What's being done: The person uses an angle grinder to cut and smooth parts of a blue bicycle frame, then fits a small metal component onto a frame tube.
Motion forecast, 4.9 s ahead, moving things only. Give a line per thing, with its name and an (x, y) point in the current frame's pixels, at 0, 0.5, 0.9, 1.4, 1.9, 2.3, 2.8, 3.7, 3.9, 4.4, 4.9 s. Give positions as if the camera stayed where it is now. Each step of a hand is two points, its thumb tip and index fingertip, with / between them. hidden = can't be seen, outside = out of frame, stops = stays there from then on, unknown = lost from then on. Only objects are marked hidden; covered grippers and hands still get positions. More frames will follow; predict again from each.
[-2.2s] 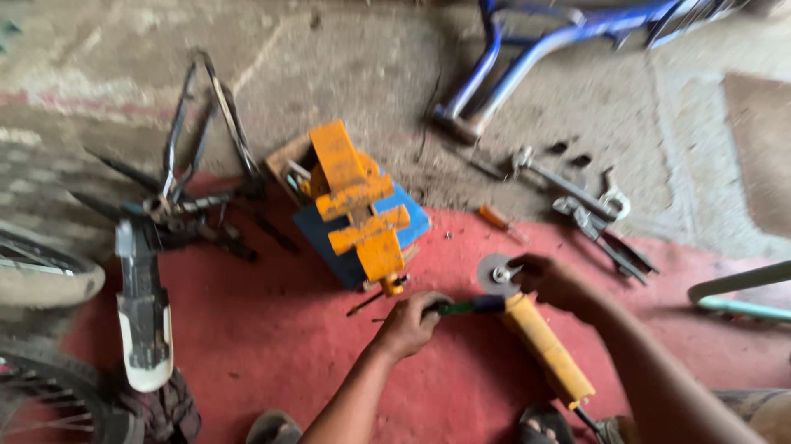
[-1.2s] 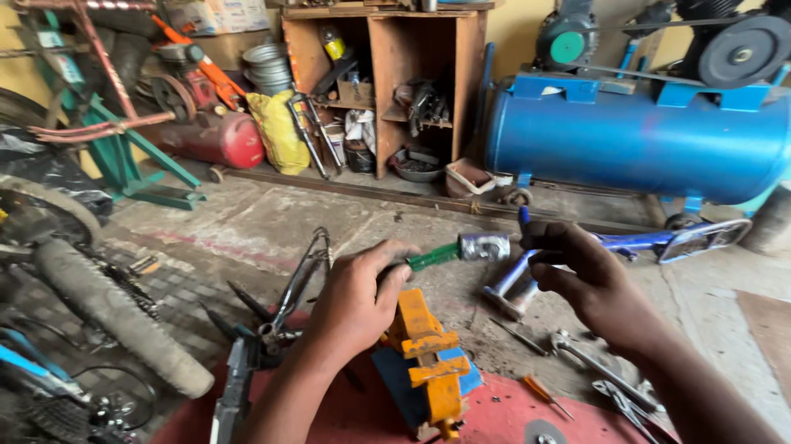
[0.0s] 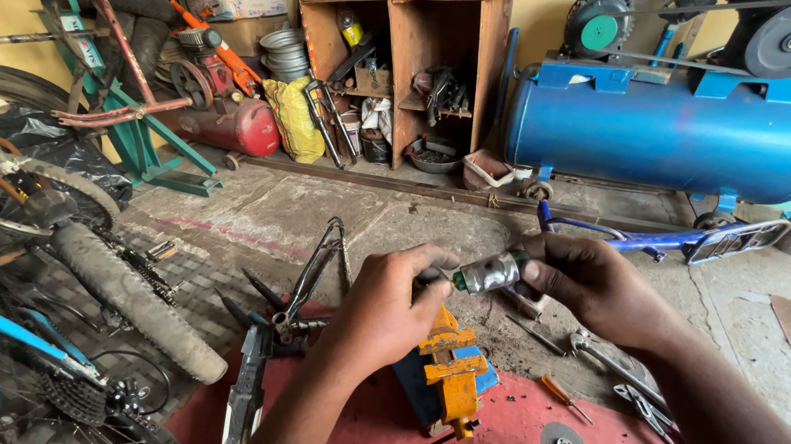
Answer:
green-handled screwdriver: (457, 280) (460, 282) (468, 271) (473, 269) (477, 271) (475, 271) (473, 273) (475, 265) (477, 268) (473, 268) (418, 256)
short blue metal tube sleeve: (489, 274) (494, 277) (500, 271) (509, 267) (513, 270) (511, 270) (508, 271) (510, 262) (512, 263) (510, 267) (439, 245)
left hand: (447, 285)/(452, 264) (453, 289)/(451, 268) (459, 279)/(456, 262) stops
right hand: (525, 272)/(512, 276) (532, 283)/(514, 263) (537, 276)/(525, 285) (534, 290)/(526, 269) (536, 300)/(521, 244) (546, 296)/(534, 248) (537, 277)/(524, 270) (540, 279)/(533, 243) (532, 292)/(528, 247) (528, 295)/(523, 246) (481, 286)/(488, 239)

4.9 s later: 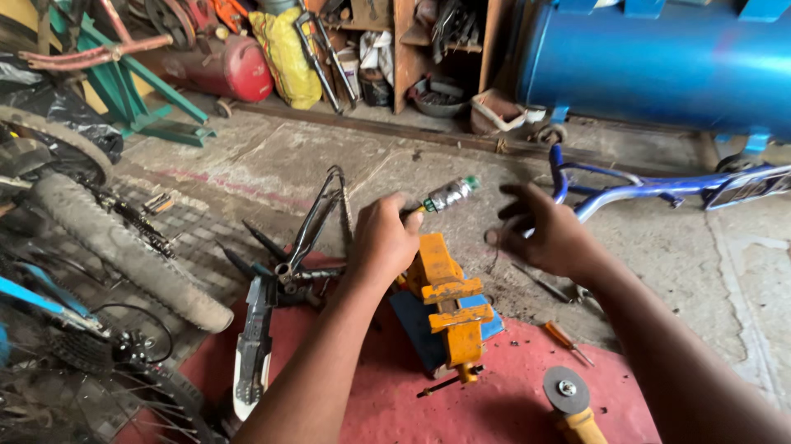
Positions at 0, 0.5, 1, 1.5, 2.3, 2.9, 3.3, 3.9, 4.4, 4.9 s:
green-handled screwdriver: (426, 206) (470, 233) (547, 217) (546, 223) (585, 347) (584, 359) stops
short blue metal tube sleeve: (450, 194) (481, 216) (553, 202) (543, 210) (576, 341) stops
orange bench vise on blue plate and wooden box: (450, 303) (450, 303) (462, 281) (452, 285) (446, 270) (432, 279) (424, 280) (430, 196) (428, 166) (437, 164)
left hand: (421, 211)/(414, 204) (466, 242)/(455, 230) (484, 338)/(467, 301) (482, 343)/(465, 316) (460, 334)/(440, 310) (428, 321)/(379, 274) (410, 323)/(371, 304) (420, 224)/(394, 205) (425, 192)/(404, 180) (429, 189)/(401, 171)
right hand: (495, 238)/(504, 187) (469, 235)/(463, 247) (535, 228)/(530, 231) (545, 238)/(539, 241) (583, 348)/(587, 347) (447, 357)/(470, 306) (437, 346)/(461, 304) (438, 253)/(458, 223) (447, 214)/(458, 186) (522, 214)/(558, 212)

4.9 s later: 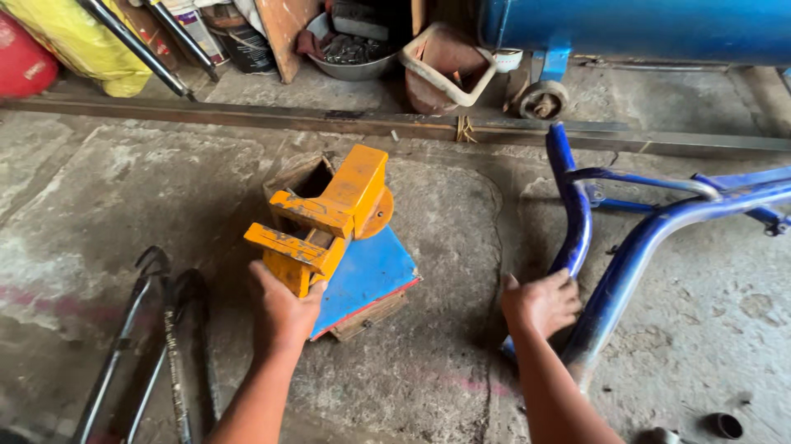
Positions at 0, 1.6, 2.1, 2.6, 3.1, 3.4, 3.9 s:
orange bench vise on blue plate and wooden box: (328, 224) (311, 251) stops
blue bicycle frame: (674, 216) (548, 386) outside outside outside outside outside
left hand: (325, 280)/(252, 257) outside/(550, 380) outside/(613, 436) outside outside outside outside

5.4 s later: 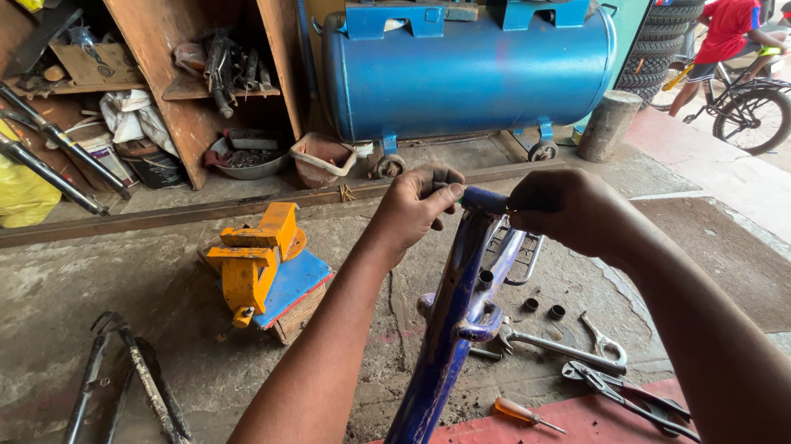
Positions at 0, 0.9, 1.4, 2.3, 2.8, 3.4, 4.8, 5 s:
green-handled screwdriver: (447, 189) (445, 175) (449, 174) (447, 174) (538, 45) (514, 156) (525, 165) (526, 168)
short blue metal tube sleeve: (483, 200) (486, 189) (486, 187) (493, 181) (519, 92) (469, 171) (486, 173) (487, 175)
left hand: (462, 193)/(461, 185) (467, 174)/(463, 171) (462, 165)/(457, 183) (467, 171)/(455, 178) (498, 162)/(474, 135) (441, 187)/(443, 171) (450, 178)/(456, 172) (451, 176)/(456, 170)
right hand: (513, 220)/(515, 210) (515, 204)/(515, 194) (519, 192)/(528, 174) (516, 190)/(518, 171) (514, 137)/(502, 107) (514, 182)/(504, 154) (520, 181)/(512, 169) (520, 183)/(512, 173)

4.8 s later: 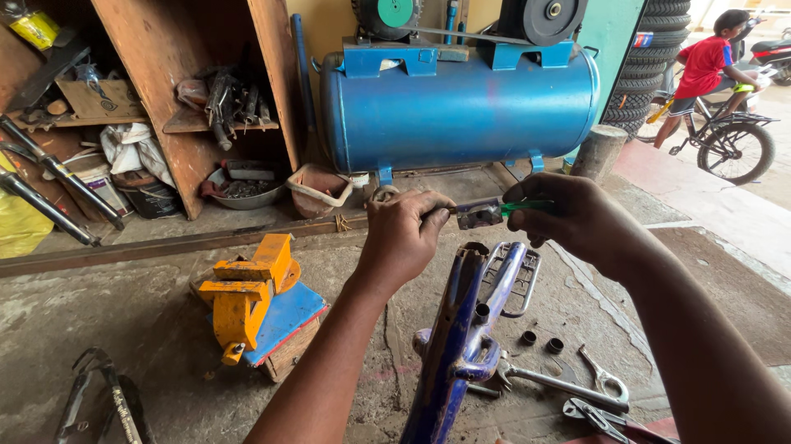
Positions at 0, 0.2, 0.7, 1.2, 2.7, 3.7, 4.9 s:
green-handled screwdriver: (517, 207) (517, 210) (518, 159) (527, 140) (443, 221) (435, 225) (437, 226)
short blue metal tube sleeve: (480, 213) (480, 215) (480, 189) (490, 183) (477, 231) stops
left hand: (445, 214)/(451, 208) (446, 212)/(451, 207) (456, 206)/(462, 206) (464, 209)/(457, 190) (443, 217)/(445, 214) (460, 220)/(463, 220) (459, 225)/(464, 223)
right hand: (513, 219)/(506, 206) (513, 221)/(506, 210) (491, 228)/(489, 210) (486, 204)/(483, 194) (502, 251)/(491, 231) (503, 245)/(493, 230) (506, 247)/(497, 235)

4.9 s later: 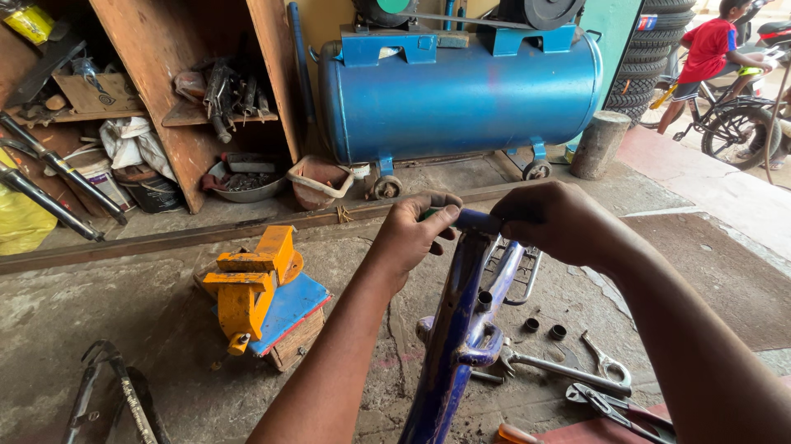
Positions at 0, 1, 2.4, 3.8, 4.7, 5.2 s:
green-handled screwdriver: (435, 215) (443, 215) (447, 199) (428, 216) (427, 215) (452, 196)
left hand: (457, 213)/(462, 211) (449, 214)/(455, 209) (474, 246)/(469, 235) (453, 214)/(447, 205) (453, 210)/(448, 207) (475, 248)/(479, 258)
right hand: (505, 234)/(496, 222) (503, 239)/(509, 241) (516, 224)/(511, 219) (508, 240)/(504, 231) (506, 245)/(501, 234) (514, 226)/(513, 221)

